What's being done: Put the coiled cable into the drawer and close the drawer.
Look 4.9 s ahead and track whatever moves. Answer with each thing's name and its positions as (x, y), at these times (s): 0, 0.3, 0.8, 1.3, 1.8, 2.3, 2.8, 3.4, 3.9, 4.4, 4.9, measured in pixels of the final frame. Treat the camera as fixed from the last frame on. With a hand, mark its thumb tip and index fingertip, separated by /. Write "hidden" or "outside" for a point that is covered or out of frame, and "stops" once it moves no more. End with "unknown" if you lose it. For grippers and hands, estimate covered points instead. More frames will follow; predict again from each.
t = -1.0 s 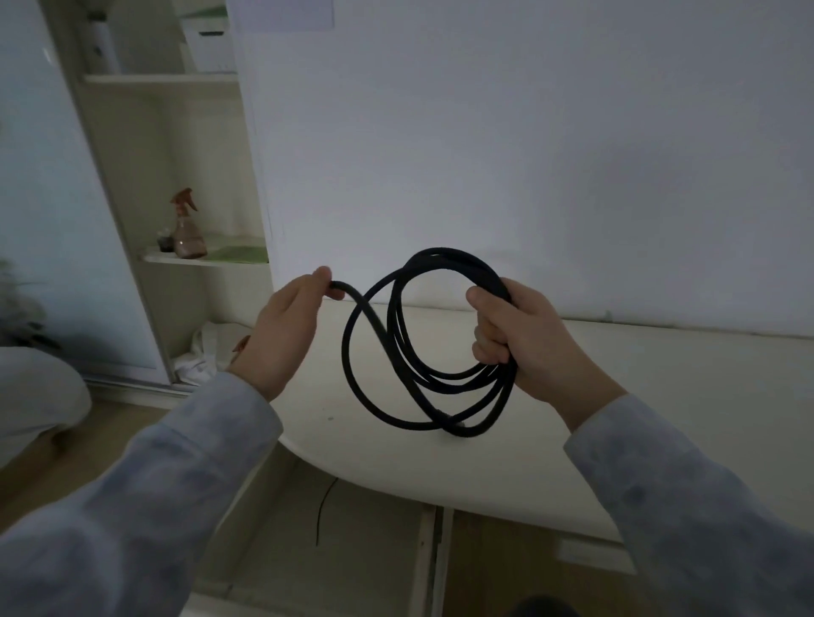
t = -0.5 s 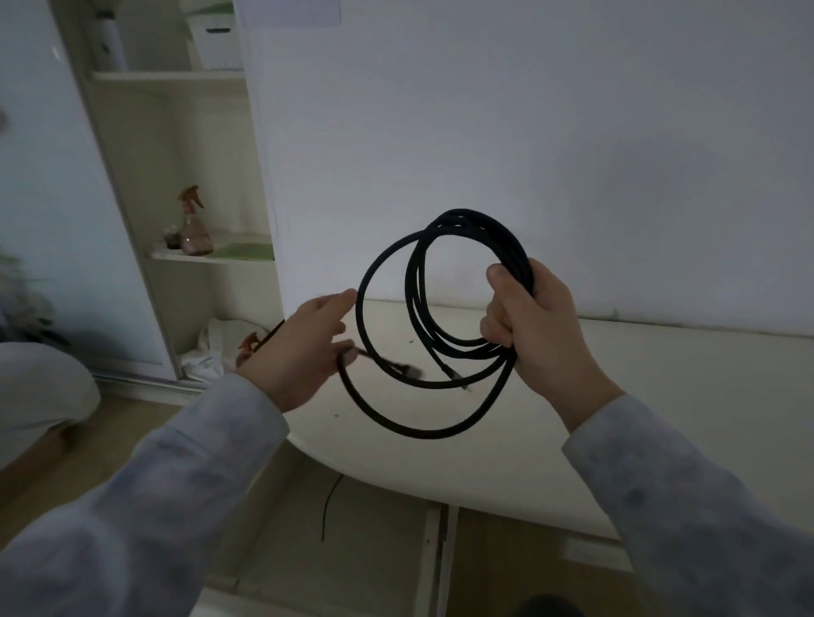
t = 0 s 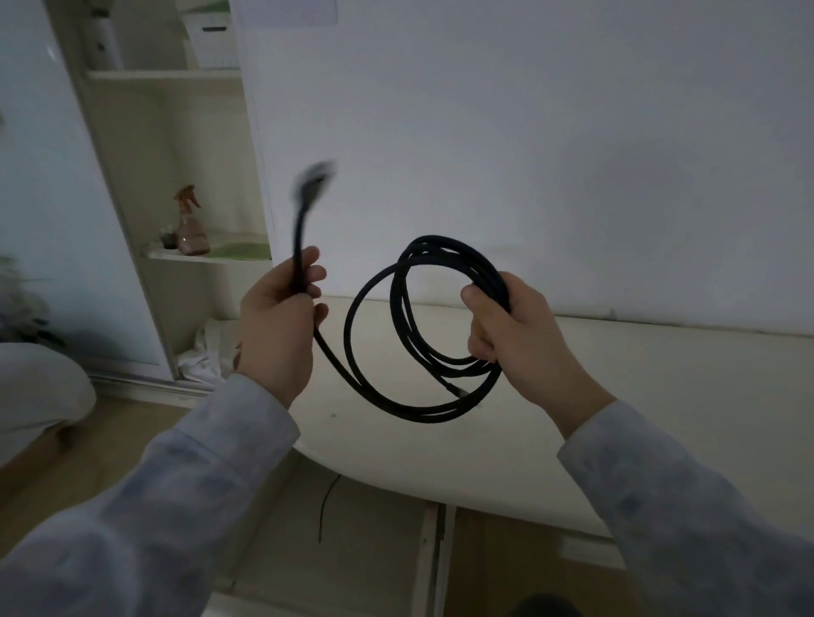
coiled black cable: (420, 328) (414, 342) (400, 363) (405, 369) (407, 379) (425, 299) (395, 328) (344, 413) (326, 446) (320, 548) (344, 534)
left hand: (306, 316)/(318, 257) (350, 269)/(375, 269) (366, 291)/(367, 301) (365, 293)/(368, 289) (391, 307)/(403, 296) (367, 299)/(369, 300) (333, 268)/(343, 284) (280, 350)/(294, 345) (257, 422)/(257, 373) (272, 524)/(273, 500) (317, 487)/(313, 472)
right hand: (467, 290)/(477, 306) (445, 303)/(461, 318) (428, 314)/(440, 325) (451, 278)/(493, 194) (418, 311)/(428, 310) (478, 250)/(484, 282) (445, 279)/(433, 314) (413, 355)/(392, 347) (371, 403)/(359, 394) (372, 544)/(368, 540) (364, 519)/(369, 532)

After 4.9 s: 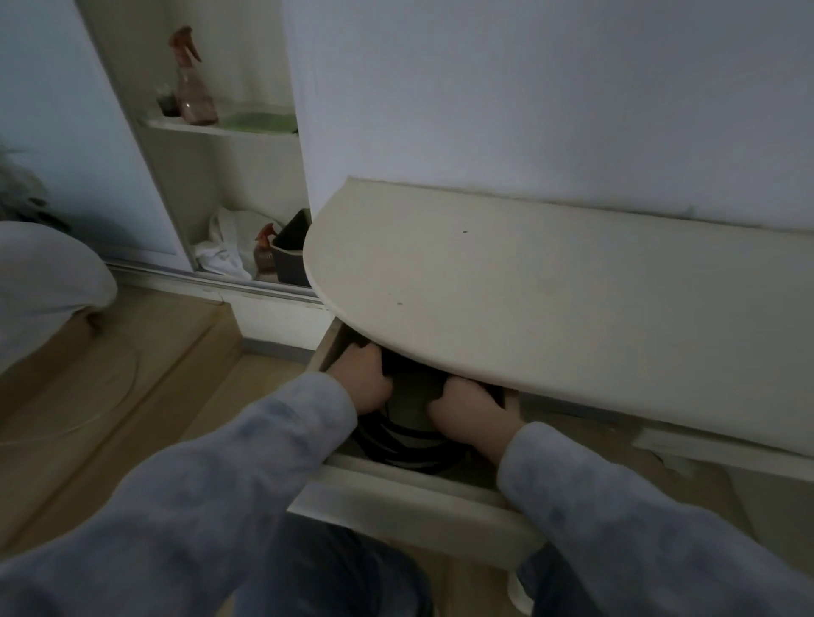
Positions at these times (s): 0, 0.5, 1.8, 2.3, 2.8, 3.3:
coiled black cable: (412, 417) (411, 426) (400, 370) hidden hidden hidden
white wooden drawer: (413, 455) (413, 455) (410, 407) (413, 380) (419, 372) (417, 370)
left hand: (385, 374)/(375, 360) (381, 374)/(371, 355) (353, 474)/(359, 393) (355, 504)/(384, 425) (390, 411)/(406, 354) (393, 410)/(407, 357)
right hand: (437, 405)/(443, 417) (425, 408)/(437, 401) (460, 462)/(423, 413) (474, 511)/(438, 447) (465, 433)/(445, 371) (461, 424)/(446, 361)

